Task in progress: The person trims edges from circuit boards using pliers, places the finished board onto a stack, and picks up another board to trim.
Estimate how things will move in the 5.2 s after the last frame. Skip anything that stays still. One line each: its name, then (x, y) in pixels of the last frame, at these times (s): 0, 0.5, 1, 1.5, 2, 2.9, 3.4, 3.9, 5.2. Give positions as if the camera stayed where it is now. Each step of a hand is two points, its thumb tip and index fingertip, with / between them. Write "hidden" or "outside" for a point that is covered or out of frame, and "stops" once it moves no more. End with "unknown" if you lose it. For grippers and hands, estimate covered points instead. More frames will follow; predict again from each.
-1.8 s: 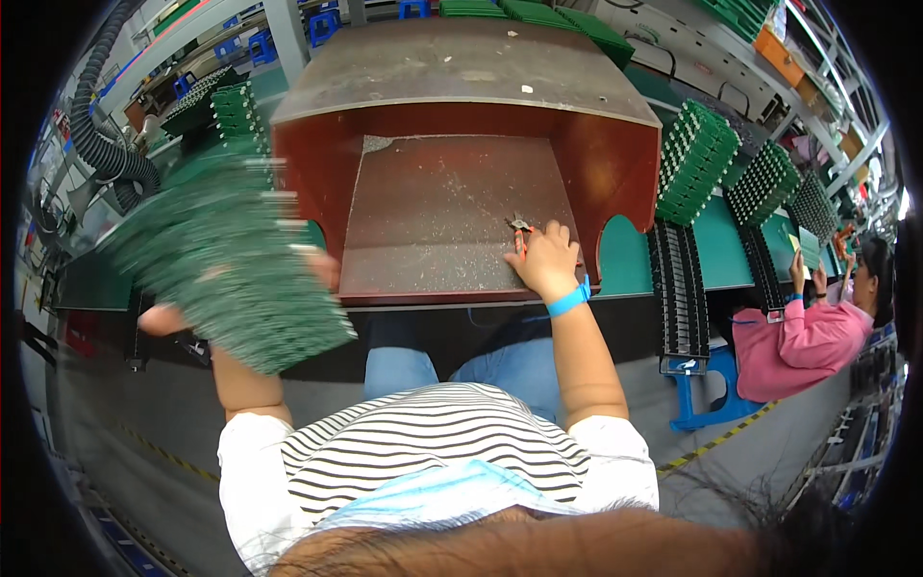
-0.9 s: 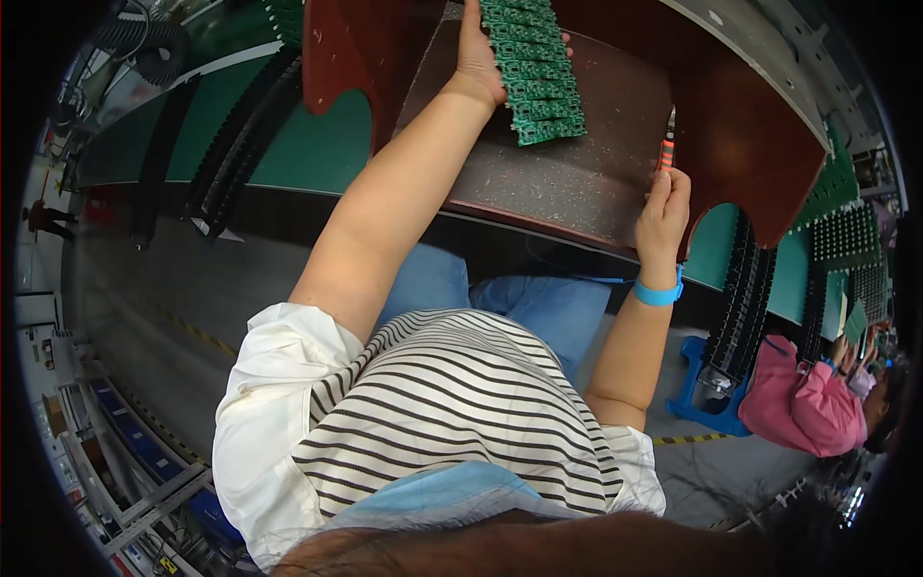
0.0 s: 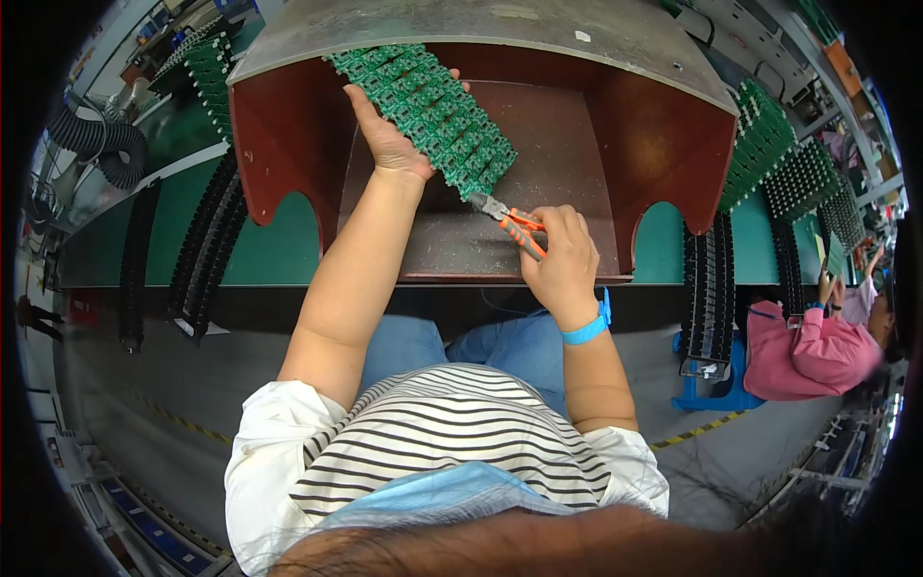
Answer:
orange-handled cutting pliers: (515, 224) (511, 220) (520, 213) (506, 212) (511, 209) (500, 204) (500, 196) (499, 195) (495, 187)
left hand: (342, 87)/(424, 54) (339, 87)/(413, 55) (337, 92)/(406, 59) (345, 93)/(411, 60) (349, 92)/(415, 64) (359, 94)/(427, 69) (375, 94)/(444, 73) (373, 98)/(442, 75) (388, 101)/(452, 81)
right hand: (530, 242)/(538, 216) (527, 245)/(531, 215) (532, 239)/(536, 212) (520, 231)/(524, 205) (526, 232)/(527, 206) (518, 226)/(519, 203) (513, 214)/(515, 193) (512, 218)/(514, 195) (507, 211)/(509, 186)

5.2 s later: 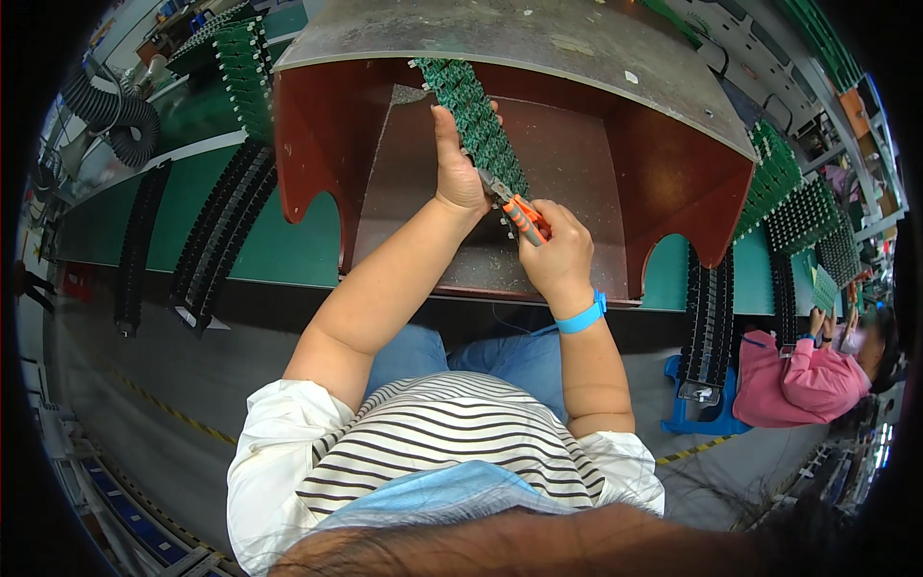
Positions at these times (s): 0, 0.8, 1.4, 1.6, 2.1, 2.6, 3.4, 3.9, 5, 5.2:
green circuit board panel: (477, 127) (482, 126) (491, 139) (494, 146) (481, 146) stops
left hand: (425, 111)/(486, 97) (433, 116)/(489, 99) (405, 102)/(461, 78) (402, 100)/(457, 70) (384, 106)/(443, 73) (380, 108)/(444, 73) stops
right hand: (526, 230)/(531, 207) (519, 219)/(529, 196) (539, 226)/(543, 206) (541, 234)/(542, 215) (546, 236)/(549, 211) (536, 239)/(541, 213) (529, 224)/(534, 197) stops

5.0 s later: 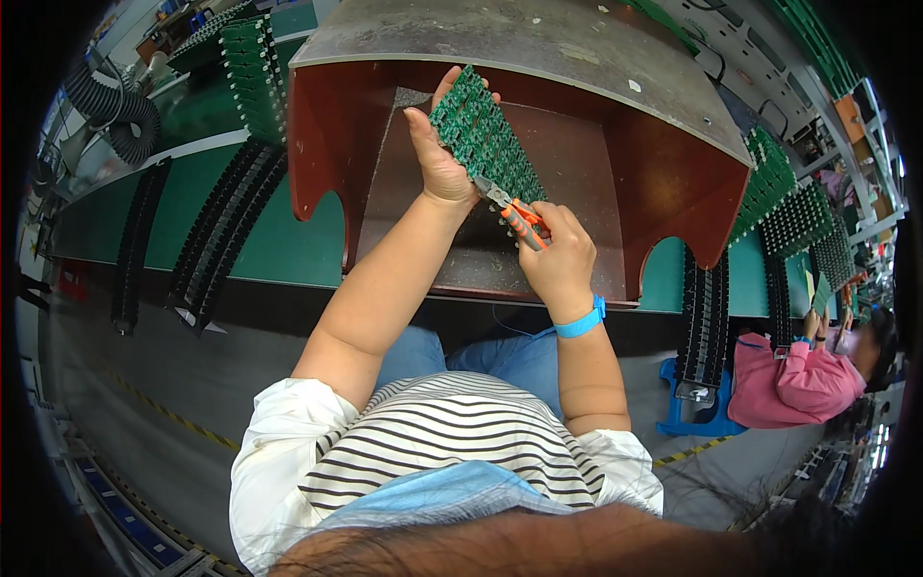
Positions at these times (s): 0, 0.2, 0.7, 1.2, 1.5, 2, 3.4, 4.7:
orange-handled cutting pliers: (518, 212) (526, 209) (510, 197) (511, 199) (514, 200) (512, 201) (503, 182) (504, 170)
left hand: (391, 113)/(460, 70) (390, 113)/(454, 72) (405, 112)/(463, 73) (407, 115)/(460, 74) (406, 115)/(459, 74) (405, 114)/(459, 74) (408, 123)/(462, 76) (400, 130)/(462, 75)
right hand: (525, 237)/(531, 212) (530, 233)/(537, 208) (517, 221)/(527, 192) (517, 224)/(525, 199) (523, 223)/(530, 197) (521, 224)/(527, 199) (513, 209)/(520, 183) (515, 198)/(522, 167)

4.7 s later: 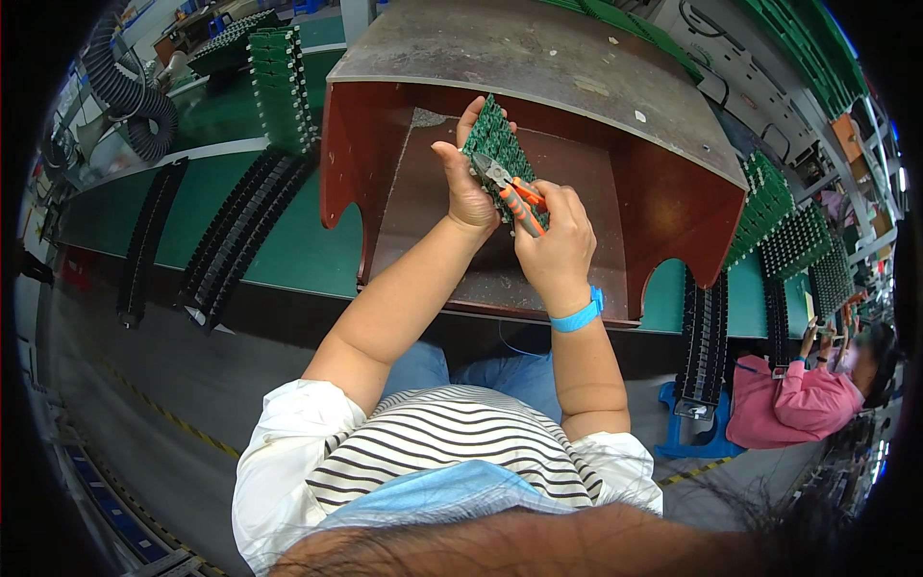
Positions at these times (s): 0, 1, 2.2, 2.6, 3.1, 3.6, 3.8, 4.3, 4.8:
green circuit board panel: (500, 159) (498, 170) (492, 160) (484, 156) (478, 154) (476, 154) (476, 154) (474, 153) (484, 153)
orange-handled cutting pliers: (518, 192) (562, 196) (556, 248) (537, 267) (536, 266) (547, 262) (541, 268) (539, 268) (534, 256)
left hand: (424, 149)/(481, 99) (446, 153)/(476, 92) (428, 110)/(495, 106) (420, 117)/(474, 96) (416, 119)/(465, 93) (411, 121)/(460, 95) (413, 121)/(462, 95) (413, 121)/(460, 94) (423, 126)/(473, 99)
right hand: (526, 219)/(535, 190) (531, 212)/(542, 199) (562, 268)/(569, 245) (547, 284)/(553, 262) (547, 282)/(551, 262) (551, 285)/(558, 263) (549, 285)/(556, 264) (546, 288)/(552, 266) (540, 277)/(548, 252)

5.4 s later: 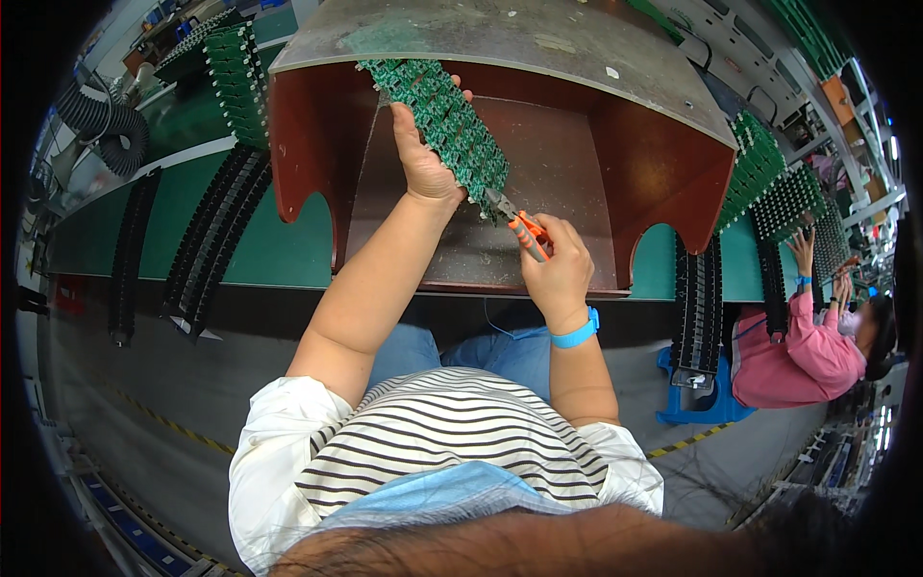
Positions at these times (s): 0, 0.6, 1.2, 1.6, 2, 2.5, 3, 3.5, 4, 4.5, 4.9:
green circuit board panel: (447, 128) (449, 127) (450, 125) (452, 126) (453, 127) (461, 127) (460, 128) (459, 127) (462, 127) (464, 125) (469, 141)
orange-handled cutting pliers: (522, 224) (516, 231) (513, 220) (505, 219) (513, 215) (502, 205) (508, 207) (507, 211) (514, 205) (501, 198) (521, 215)
right hand: (526, 248)/(532, 225) (529, 248)/(532, 226) (522, 244)/(529, 219) (517, 237)/(522, 212) (519, 238)/(527, 214) (514, 226)/(520, 202) (518, 230)/(523, 207) (521, 230)/(524, 205) (516, 226)/(524, 203) (508, 221)/(517, 195) (533, 233)/(537, 212)

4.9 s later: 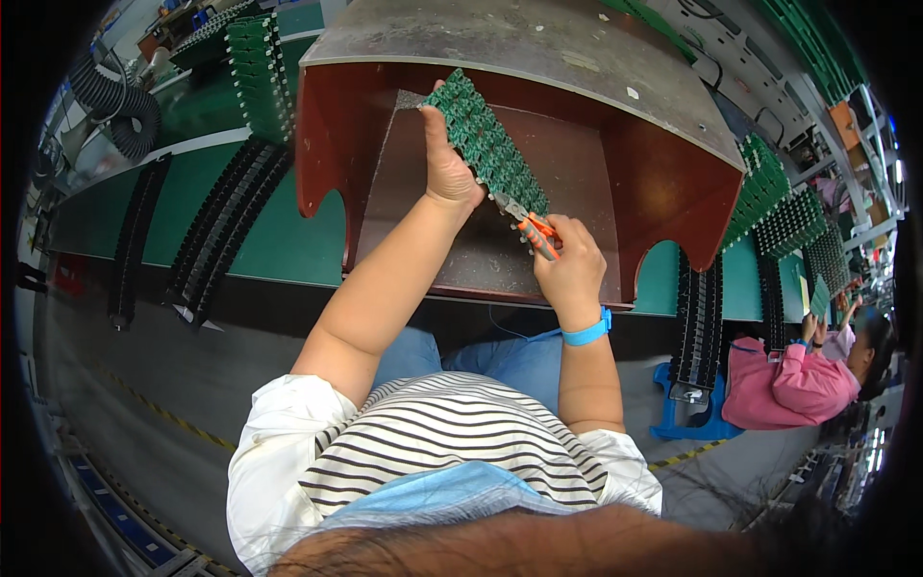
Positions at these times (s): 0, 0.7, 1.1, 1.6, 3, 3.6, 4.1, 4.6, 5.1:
orange-handled cutting pliers: (532, 225) (532, 233) (529, 234) (534, 225) (522, 220) (520, 206) stops
left hand: (415, 107)/(453, 81) (409, 106)/(466, 93) (406, 110)/(465, 94) (407, 110)/(467, 94) stops
right hand: (542, 244)/(547, 223) (540, 251)/(546, 229) (540, 252)/(545, 230) (537, 248)/(544, 225) (532, 238)/(537, 216) (530, 227)/(535, 200) stops

